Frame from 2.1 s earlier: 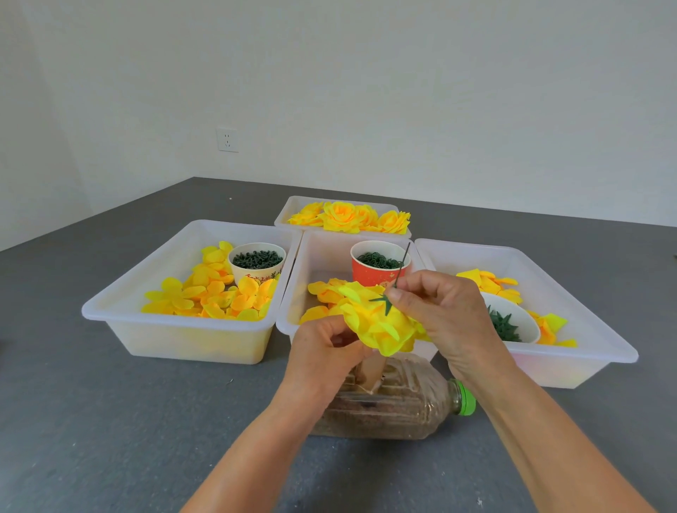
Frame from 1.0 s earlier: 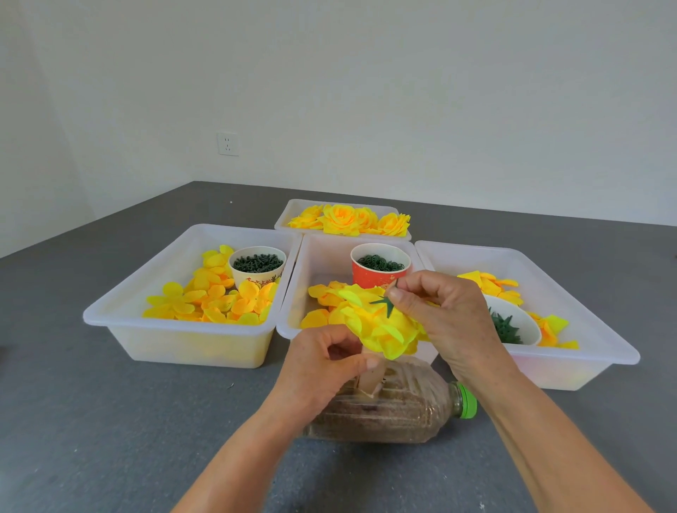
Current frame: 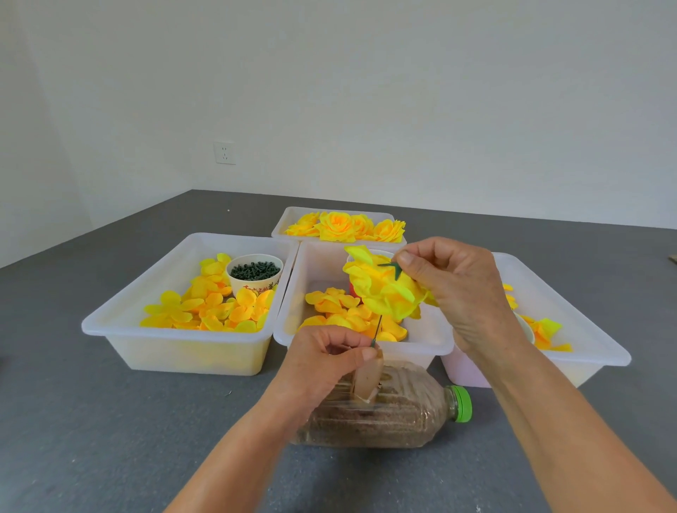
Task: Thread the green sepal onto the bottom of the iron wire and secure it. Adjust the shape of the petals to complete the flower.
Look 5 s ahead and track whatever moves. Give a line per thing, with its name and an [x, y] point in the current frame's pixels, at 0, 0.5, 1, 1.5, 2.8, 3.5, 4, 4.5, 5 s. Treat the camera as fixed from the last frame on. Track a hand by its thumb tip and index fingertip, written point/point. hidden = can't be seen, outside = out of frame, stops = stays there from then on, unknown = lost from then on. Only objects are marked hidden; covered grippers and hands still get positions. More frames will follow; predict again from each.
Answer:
yellow artificial rose with green sepal: [387, 283] [398, 271] [448, 243] [434, 253] [374, 241] [376, 238] [373, 234] [366, 238] [359, 243]
left hand: [375, 352]/[379, 346] [376, 359]/[377, 348] [374, 360]/[374, 352] [376, 350]/[377, 344] [351, 228]/[355, 219] [348, 237]/[348, 250] [344, 249]/[345, 241] [345, 252]/[347, 251] [331, 244]/[333, 242]
right hand: [394, 254]/[395, 258] [412, 243]/[407, 244] [451, 240]/[450, 238] [434, 256]/[426, 256] [373, 259]/[374, 265] [371, 256]/[375, 264] [362, 250]/[366, 246] [355, 252]/[362, 245] [354, 255]/[358, 246]

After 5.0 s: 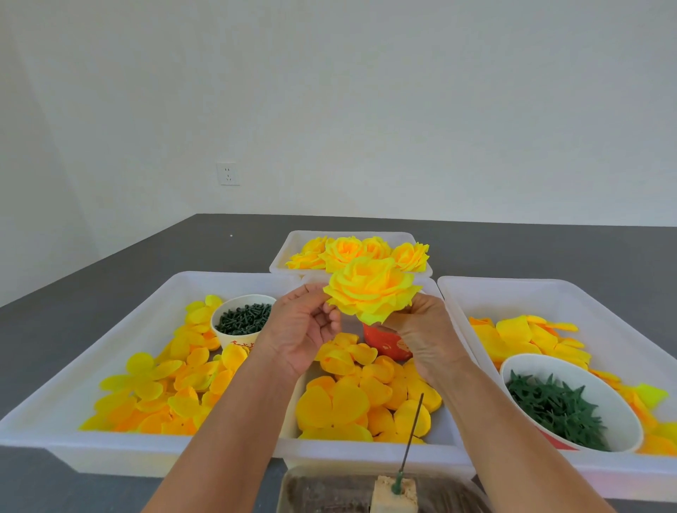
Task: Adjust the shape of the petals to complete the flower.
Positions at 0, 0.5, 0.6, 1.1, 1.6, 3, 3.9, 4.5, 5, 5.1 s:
yellow artificial rose with green sepal: [371, 289] [381, 284] [379, 286] [375, 292] [380, 279] [378, 290] [375, 300] [370, 302] stops
left hand: [334, 290]/[337, 289] [345, 284]/[344, 293] [343, 288]/[340, 298] [336, 292]/[336, 298] [330, 278]/[341, 304] [321, 270]/[331, 285] [339, 295]/[345, 297] [332, 288]/[333, 299] [330, 288]/[337, 292] [329, 283]/[336, 287]
right hand: [365, 306]/[370, 297] [370, 300]/[372, 302] [371, 302]/[375, 302] [372, 302]/[376, 300] [368, 302]/[372, 292] [378, 302]/[376, 295] [380, 314]/[375, 312] [388, 316]/[381, 320] [377, 316]/[376, 321] [374, 318]/[371, 316]

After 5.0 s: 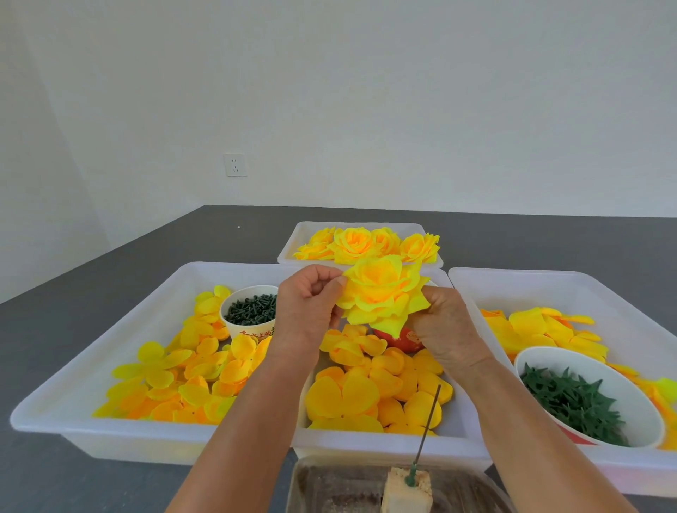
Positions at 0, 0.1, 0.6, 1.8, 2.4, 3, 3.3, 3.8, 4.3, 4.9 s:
yellow artificial rose with green sepal: [383, 293] [380, 296] [397, 280] [383, 288] [380, 288] [394, 278] [397, 278] [386, 289] [376, 299] [393, 280]
left hand: [340, 278]/[347, 282] [339, 273]/[347, 277] [360, 274]/[361, 282] [343, 276]/[346, 287] [340, 264]/[351, 274] [359, 275]/[352, 290] [355, 283]/[356, 288] [348, 288]/[350, 291] [347, 289]/[357, 280] [337, 269]/[354, 262]
right hand: [388, 307]/[387, 311] [384, 309]/[382, 306] [400, 296]/[404, 308] [381, 302]/[384, 297] [381, 300]/[382, 305] [385, 296]/[386, 295] [398, 293]/[405, 309] [395, 293]/[395, 301] [375, 310]/[373, 303] [382, 297]/[391, 291]

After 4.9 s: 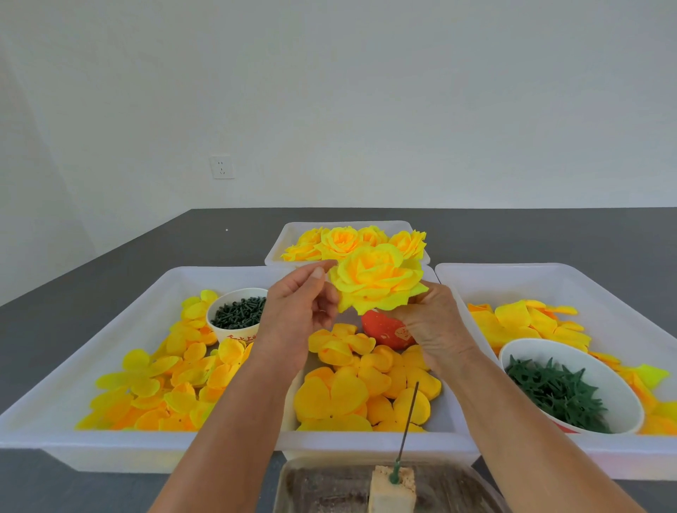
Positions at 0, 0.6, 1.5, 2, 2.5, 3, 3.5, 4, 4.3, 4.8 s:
yellow artificial rose with green sepal: [377, 278] [376, 284] [366, 293] [394, 263] [384, 270] [375, 279] [372, 277] [372, 279] [376, 279] [373, 286]
left hand: [321, 270]/[338, 261] [340, 291]/[342, 302] [335, 289]/[337, 284] [324, 268]/[342, 279] [343, 267]/[358, 290] [338, 286]/[340, 292] [340, 285]/[341, 292] [337, 286]/[342, 280] [328, 265]/[345, 275] [332, 283]/[332, 273]
right hand: [367, 295]/[375, 289] [381, 291]/[389, 304] [369, 299]/[368, 298] [371, 291]/[381, 273] [371, 288]/[382, 282] [374, 289]/[372, 288] [364, 297]/[370, 287] [371, 293]/[373, 293] [381, 286]/[383, 300] [370, 294]/[372, 287]

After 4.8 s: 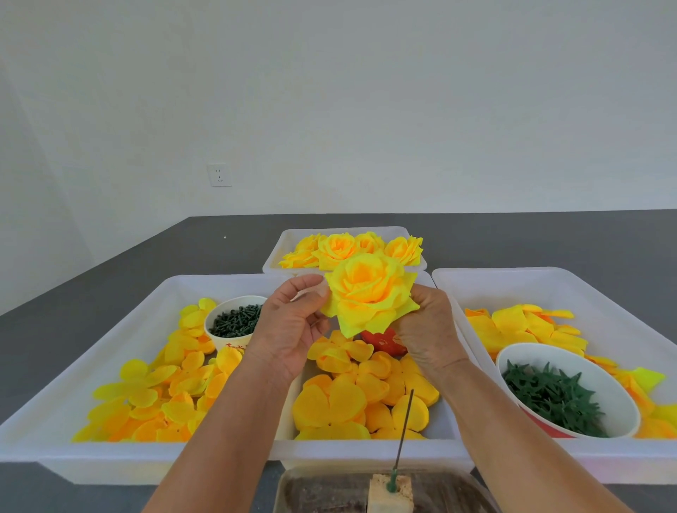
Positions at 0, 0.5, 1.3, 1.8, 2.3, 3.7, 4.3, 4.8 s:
yellow artificial rose with green sepal: [369, 293] [368, 293] [355, 309] [352, 309] [363, 289] [324, 259] [323, 212] [295, 211]
left hand: [329, 291]/[329, 280] [325, 274]/[338, 285] [324, 292]/[331, 291] [317, 281]/[326, 284] [314, 280]/[328, 285] [292, 262]/[294, 260] [306, 276]/[308, 269] [306, 280]/[314, 274]
right hand: [367, 302]/[368, 294] [373, 306]/[379, 313] [361, 315]/[358, 316] [364, 311]/[359, 309] [361, 306]/[361, 307] [345, 241]/[338, 250] [335, 220]/[336, 222] [300, 216]/[304, 219]

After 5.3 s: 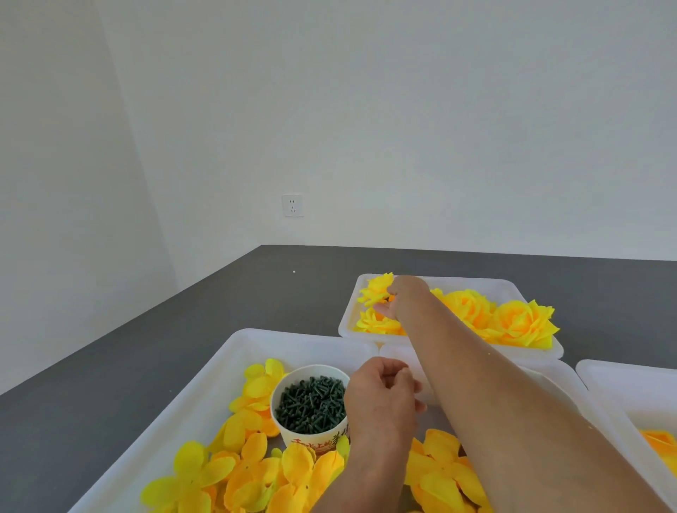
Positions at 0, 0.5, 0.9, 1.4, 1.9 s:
left hand: [397, 370]/[412, 368] [397, 370]/[413, 372] [405, 376]/[424, 386] [516, 474]/outside unknown
right hand: [391, 273]/[391, 286] [395, 275]/[395, 278] [398, 322]/[397, 325] [515, 394]/[512, 406] unknown

